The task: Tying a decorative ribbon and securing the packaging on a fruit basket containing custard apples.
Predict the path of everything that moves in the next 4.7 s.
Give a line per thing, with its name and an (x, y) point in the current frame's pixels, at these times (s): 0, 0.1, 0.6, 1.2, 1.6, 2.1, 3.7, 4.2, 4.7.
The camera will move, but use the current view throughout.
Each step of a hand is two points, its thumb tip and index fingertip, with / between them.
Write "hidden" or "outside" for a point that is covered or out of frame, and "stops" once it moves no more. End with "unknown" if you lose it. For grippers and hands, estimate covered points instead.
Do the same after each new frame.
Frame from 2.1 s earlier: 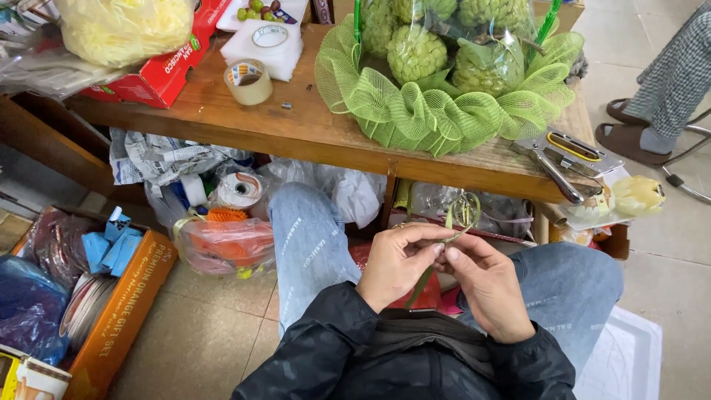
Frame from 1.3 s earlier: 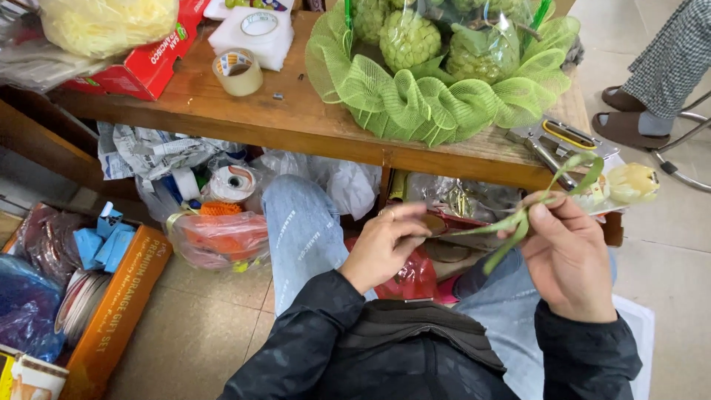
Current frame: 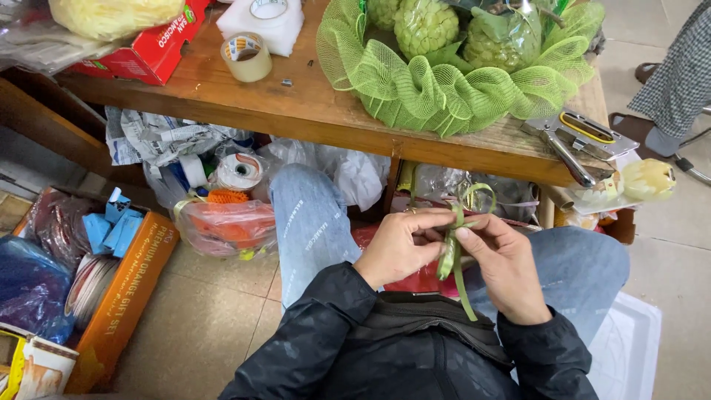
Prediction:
green satin ribbon bow: (458, 226) (455, 226) (482, 230) (615, 235) (565, 212) (479, 221) (532, 200) (628, 307) (496, 229)
left hand: (443, 245)/(456, 213) (445, 246)/(458, 214) (442, 233)/(453, 203) (449, 190)/(447, 188) (448, 157)/(455, 124) (433, 222)/(442, 204) (421, 235)/(430, 207) (476, 157)/(498, 139) (461, 225)/(469, 183)
right hand: (460, 231)/(456, 226) (455, 231)/(454, 227) (480, 237)/(477, 232) (625, 257)/(620, 250) (570, 214)/(568, 203) (479, 229)/(476, 223) (533, 204)/(532, 195) (672, 300)/(662, 295) (496, 234)/(484, 224)

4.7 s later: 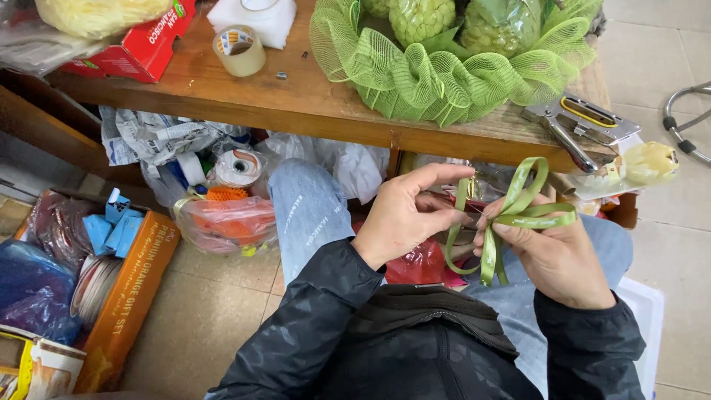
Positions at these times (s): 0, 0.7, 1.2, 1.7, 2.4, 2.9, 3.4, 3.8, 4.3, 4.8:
green satin ribbon bow: (498, 220) (491, 219) (474, 211) (499, 209) hidden hidden outside (529, 207) (518, 211) (494, 212)
left hand: (462, 217)/(470, 174) (452, 215)/(474, 185) (459, 218)/(480, 182) (458, 227)/(472, 183) (526, 196)/(522, 203) (535, 252)/(564, 159) (559, 213)/(598, 170) (494, 210)/(507, 192) (476, 223)/(492, 186) (472, 220)/(491, 186)
right hand: (498, 225)/(486, 216) (489, 226)/(480, 218) (468, 216)/(465, 204) (502, 218)/(493, 214) unknown

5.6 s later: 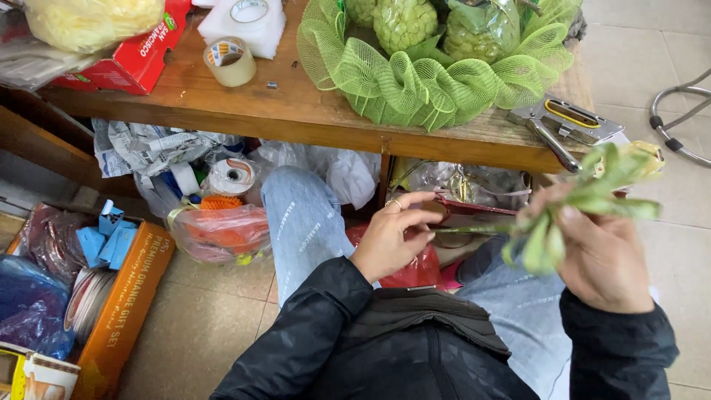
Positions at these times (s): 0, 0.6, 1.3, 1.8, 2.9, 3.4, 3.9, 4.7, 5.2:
green satin ribbon bow: (561, 208) (511, 225) (477, 222) (465, 227) outside outside outside (509, 212) (493, 216)
left hand: (433, 234)/(443, 210) (452, 223)/(459, 208) (453, 234)/(464, 203) (450, 241)/(471, 202) (465, 243)/(480, 243) (588, 210)/(583, 214) (472, 67)/(506, 17) (453, 218)/(461, 190) (450, 228)/(461, 193)
right hand: (558, 209)/(550, 204) (511, 235)/(498, 226) (478, 228)/(468, 222) (458, 225)/(451, 211) unknown

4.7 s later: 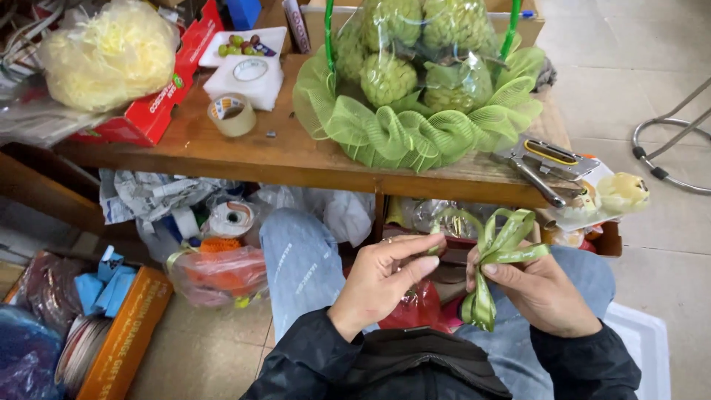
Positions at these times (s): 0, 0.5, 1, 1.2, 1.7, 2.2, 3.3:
green satin ribbon bow: (487, 258) (472, 261) (463, 260) (461, 261) (461, 270) (566, 252) (470, 275)
left hand: (434, 265)/(440, 237) (433, 273)/(440, 240) (433, 273)/(442, 241) (431, 273)/(443, 242) (453, 287)/(464, 250) (415, 258)/(425, 239) (437, 284)/(448, 253)
right hand: (485, 267)/(470, 262) (473, 270)/(460, 262) (462, 265)/(454, 260) (461, 268)/(454, 260) (448, 274)/(461, 251) (554, 246)/(536, 242) (467, 282)/(459, 273)

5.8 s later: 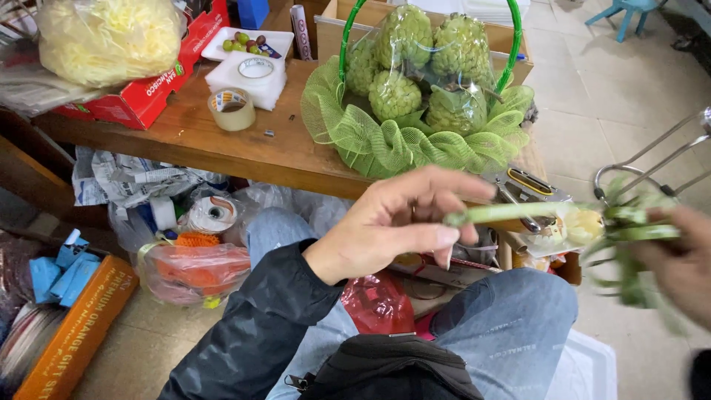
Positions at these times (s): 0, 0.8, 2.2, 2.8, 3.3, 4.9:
green satin ribbon bow: (628, 233) (471, 277) (446, 267) (486, 273) (454, 274) (629, 179)
left hand: (452, 226)/(478, 183) (431, 293)/(441, 271) (421, 296)/(434, 246) (405, 261)/(417, 259) (419, 286)/(426, 260) (592, 171)/(635, 191)
right hand: (633, 243)/(635, 230) (471, 283)/(457, 277) (440, 273)/(441, 263) (485, 279)/(476, 273) (453, 279)/(447, 278) unknown

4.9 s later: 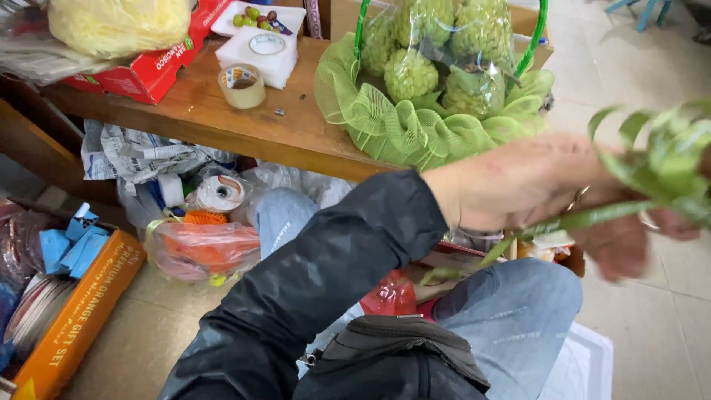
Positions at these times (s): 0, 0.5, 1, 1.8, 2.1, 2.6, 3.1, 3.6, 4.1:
green satin ribbon bow: (661, 167) (660, 212) (674, 216) (553, 260) (583, 266) (564, 265) (485, 252) (466, 257) (451, 255)
left hand: (623, 157)/(666, 179) (522, 272)/(556, 261) (435, 177)/(462, 136) (489, 210)/(519, 236) (469, 257)/(483, 268) (425, 197)/(443, 171) (437, 248)/(450, 234) (435, 266)/(443, 233) (434, 269)/(448, 238)

